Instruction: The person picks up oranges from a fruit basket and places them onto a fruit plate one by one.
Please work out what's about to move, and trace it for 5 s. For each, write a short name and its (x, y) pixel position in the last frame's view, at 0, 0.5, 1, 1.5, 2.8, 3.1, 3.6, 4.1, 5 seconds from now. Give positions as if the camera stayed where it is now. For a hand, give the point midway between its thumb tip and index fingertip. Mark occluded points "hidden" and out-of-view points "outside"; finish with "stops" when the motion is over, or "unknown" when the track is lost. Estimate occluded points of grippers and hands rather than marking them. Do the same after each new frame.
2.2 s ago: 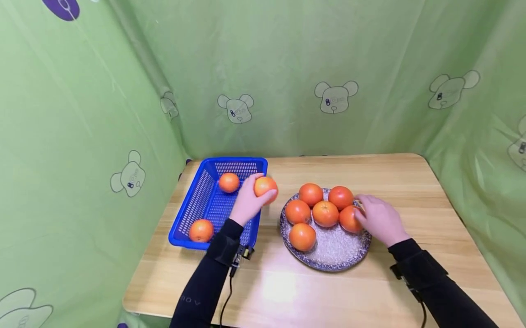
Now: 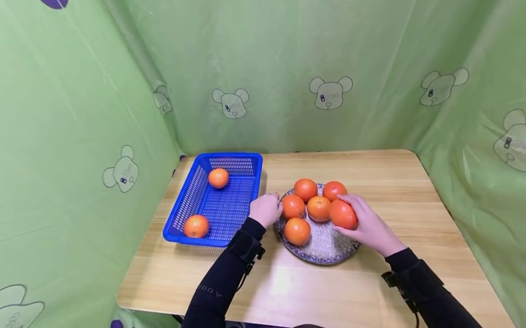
orange: (344, 215) (337, 226) (339, 227) (339, 226) (342, 228) (342, 228) (346, 229) stops
left hand: (281, 202) (283, 202) (285, 203) (284, 203) (284, 203) (284, 203) (284, 202) (277, 197) (231, 178)
right hand: (339, 213) (334, 225) (335, 228) (335, 226) (334, 226) (333, 226) (347, 210) (366, 193) (374, 215)

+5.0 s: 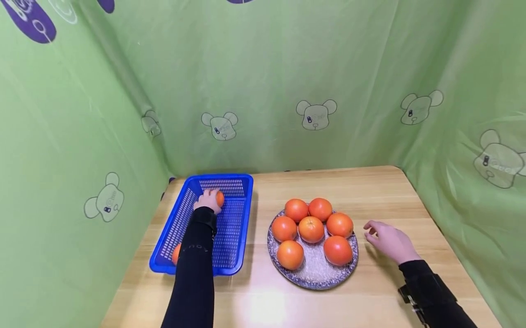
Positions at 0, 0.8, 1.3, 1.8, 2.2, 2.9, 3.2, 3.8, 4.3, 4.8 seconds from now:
orange: (215, 199) (241, 185) (309, 225) (318, 237) (327, 238) (333, 238) (327, 239) (314, 248) stops
left hand: (222, 198) (248, 186) (314, 218) (324, 227) (274, 204) (241, 214) (241, 214) (243, 212) stops
right hand: (367, 231) (355, 227) (316, 226) unknown

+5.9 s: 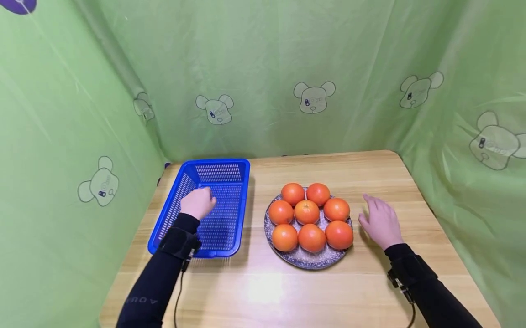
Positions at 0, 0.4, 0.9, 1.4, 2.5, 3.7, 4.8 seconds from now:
orange: (184, 238) (184, 238) (186, 237) (210, 200) (315, 223) (330, 216) (325, 213)
left hand: (215, 199) (197, 233) (192, 238) (220, 201) (317, 212) (271, 213) (273, 216)
right hand: (364, 203) (360, 208) (358, 210) (354, 208) (310, 221) (326, 214) (321, 211)

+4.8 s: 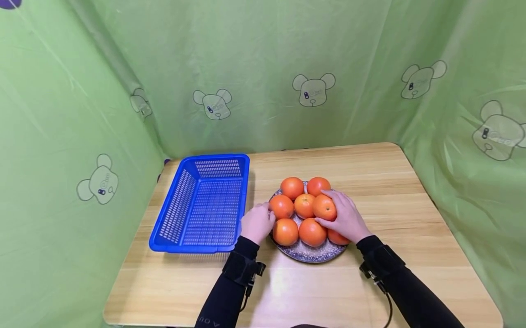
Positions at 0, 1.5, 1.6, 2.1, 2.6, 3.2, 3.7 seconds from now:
blue plastic basket: (204, 203) (204, 203) (204, 203) (204, 203) (206, 205) (194, 195) (181, 188)
left hand: (274, 211) (273, 210) (273, 211) (269, 215) (247, 217) (229, 209) (215, 201)
right hand: (321, 206) (343, 195) (351, 194) (365, 211) (364, 217) stops

